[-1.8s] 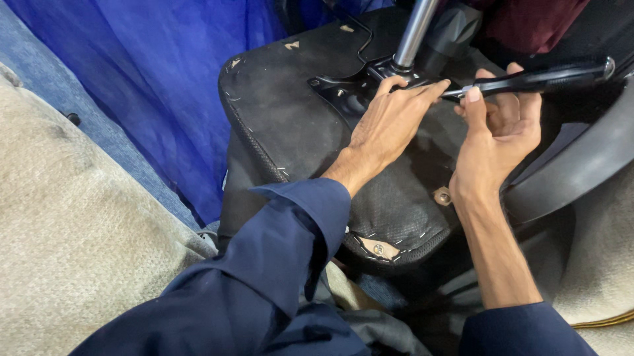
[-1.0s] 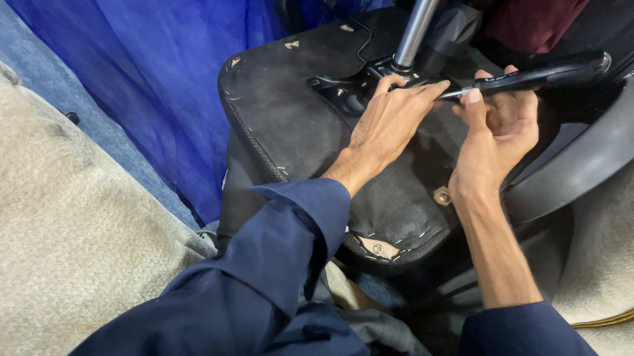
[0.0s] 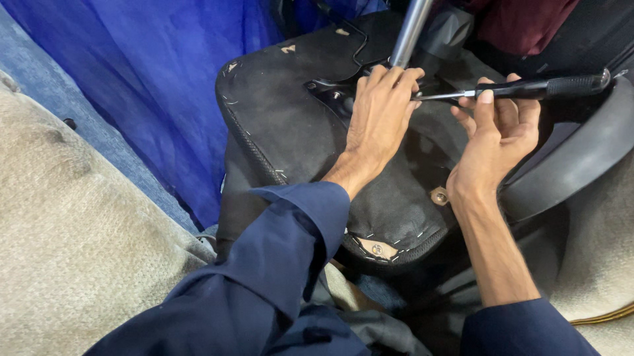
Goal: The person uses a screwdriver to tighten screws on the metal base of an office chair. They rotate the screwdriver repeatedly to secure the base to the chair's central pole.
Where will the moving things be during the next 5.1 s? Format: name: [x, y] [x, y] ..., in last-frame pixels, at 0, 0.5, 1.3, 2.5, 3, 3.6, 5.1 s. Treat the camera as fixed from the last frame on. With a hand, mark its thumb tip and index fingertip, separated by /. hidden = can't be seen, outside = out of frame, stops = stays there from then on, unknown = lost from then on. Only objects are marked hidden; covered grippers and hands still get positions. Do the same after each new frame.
left hand: [418, 104]/[422, 71] [423, 109]/[421, 84] [429, 105]/[429, 90] stops
right hand: [487, 94]/[512, 76] [472, 90]/[490, 90] [480, 91]/[500, 71] [474, 93]/[496, 76] [474, 85]/[489, 75] [473, 88]/[491, 81] [472, 87]/[496, 71]

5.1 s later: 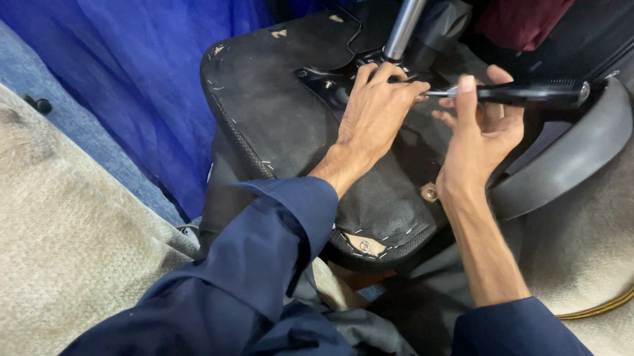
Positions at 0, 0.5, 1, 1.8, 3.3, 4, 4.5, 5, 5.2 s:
black-handled screwdriver: [498, 93] [498, 94] [499, 92] [496, 93] [493, 99] [492, 87] [490, 89] [491, 80] [492, 92]
left hand: [416, 103]/[424, 83] [410, 103]/[428, 78] [416, 102]/[429, 78] [421, 102]/[424, 79] [426, 92]/[439, 100] [418, 84]/[426, 78] [419, 80]/[429, 79] [427, 75]/[440, 91] [424, 90]/[423, 76]
right hand: [465, 81]/[490, 65] [467, 80]/[486, 69] [467, 85]/[490, 71] [456, 82]/[479, 70] [460, 83]/[472, 82] [463, 84]/[479, 77] stops

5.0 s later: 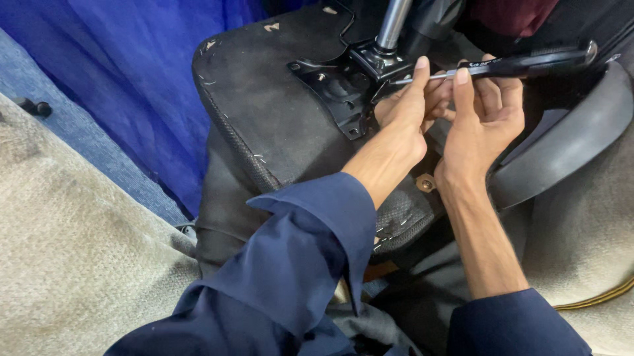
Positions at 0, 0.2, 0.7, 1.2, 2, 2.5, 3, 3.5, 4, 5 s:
black-handled screwdriver: [493, 68] [494, 81] [494, 77] [493, 75] [494, 75] [494, 83] [491, 80] [487, 74] [490, 68] [491, 61]
left hand: [426, 65]/[440, 81] [423, 80]/[423, 65] [421, 71]/[431, 73] [421, 70]/[436, 77] [435, 79]/[437, 73] [428, 73]/[434, 65] [429, 80]/[428, 67] [427, 71]/[435, 79] [433, 65]/[441, 77] [433, 66]/[436, 76]
right hand: [464, 73]/[482, 60] [464, 72]/[479, 63] [465, 73]/[482, 68] [463, 74]/[479, 61] [474, 79]/[486, 60] [475, 72]/[486, 67] [465, 72]/[483, 70] [459, 70]/[478, 68] [468, 68]/[477, 68] [480, 72]/[494, 53]

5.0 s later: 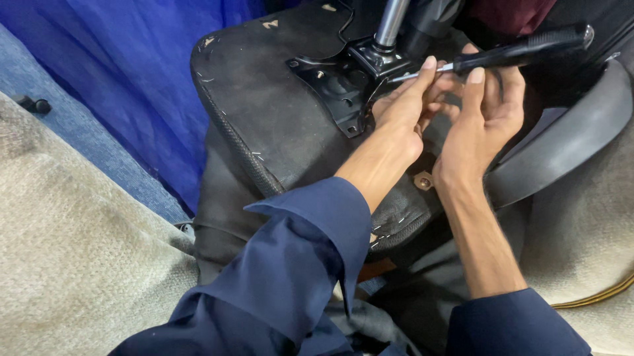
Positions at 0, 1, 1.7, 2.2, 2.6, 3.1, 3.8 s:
black-handled screwdriver: [490, 58] [488, 81] [484, 73] [489, 85] [493, 77] [489, 78] [483, 90]
left hand: [431, 63]/[434, 73] [432, 76]/[430, 61] [428, 73]/[428, 61] [425, 79]/[428, 61] [422, 68]/[436, 66] [432, 65]/[450, 62] [427, 79]/[431, 60]
right hand: [479, 69]/[493, 50] [476, 71]/[493, 56] [472, 80]/[499, 58] [482, 74]/[511, 47] [462, 73]/[482, 63] [458, 70]/[475, 60] [467, 66]/[467, 67]

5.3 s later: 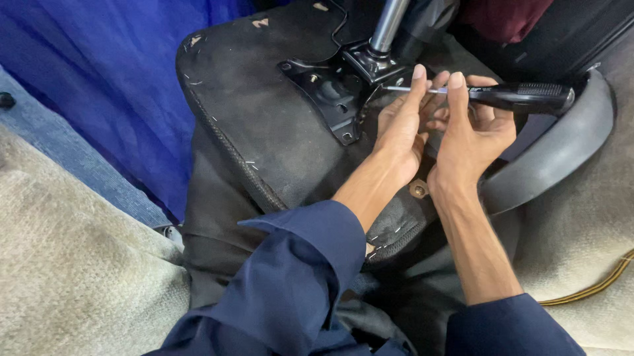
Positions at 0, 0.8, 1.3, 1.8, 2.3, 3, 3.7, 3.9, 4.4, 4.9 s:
black-handled screwdriver: [479, 94] [478, 92] [485, 98] [486, 91] [480, 92] [483, 81] [487, 77] [484, 92] [484, 84] [481, 87]
left hand: [421, 79]/[438, 86] [432, 84]/[435, 76] [433, 85]/[440, 75] [438, 88]/[440, 73] [432, 85]/[433, 69] [426, 71]/[433, 70] [433, 66]/[440, 77] [422, 84]/[429, 71] [419, 81]/[425, 70] [420, 83]/[427, 75]
right hand: [458, 79]/[466, 78] [469, 84]/[481, 72] [485, 77]/[485, 71] [483, 69]/[485, 73] [471, 70]/[478, 72] [479, 83]/[493, 68] [476, 79]/[496, 65] [477, 70]/[482, 74] [472, 72]/[482, 74] [466, 73]/[480, 72]

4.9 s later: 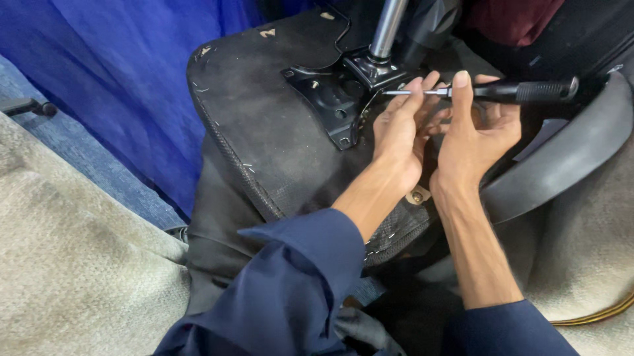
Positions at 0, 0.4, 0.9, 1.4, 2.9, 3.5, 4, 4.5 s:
left hand: [419, 88]/[428, 80] [425, 80]/[430, 89] [426, 80]/[435, 88] [425, 78]/[440, 84] [426, 81]/[435, 91] [427, 79]/[446, 86] [426, 74]/[442, 80] [433, 86]/[437, 89]
right hand: [463, 77]/[479, 77] [461, 80]/[487, 66] [459, 87]/[490, 69] [463, 85]/[496, 66] [452, 82]/[470, 68] [460, 80]/[472, 73] [463, 81]/[487, 61] [466, 89]/[490, 70]

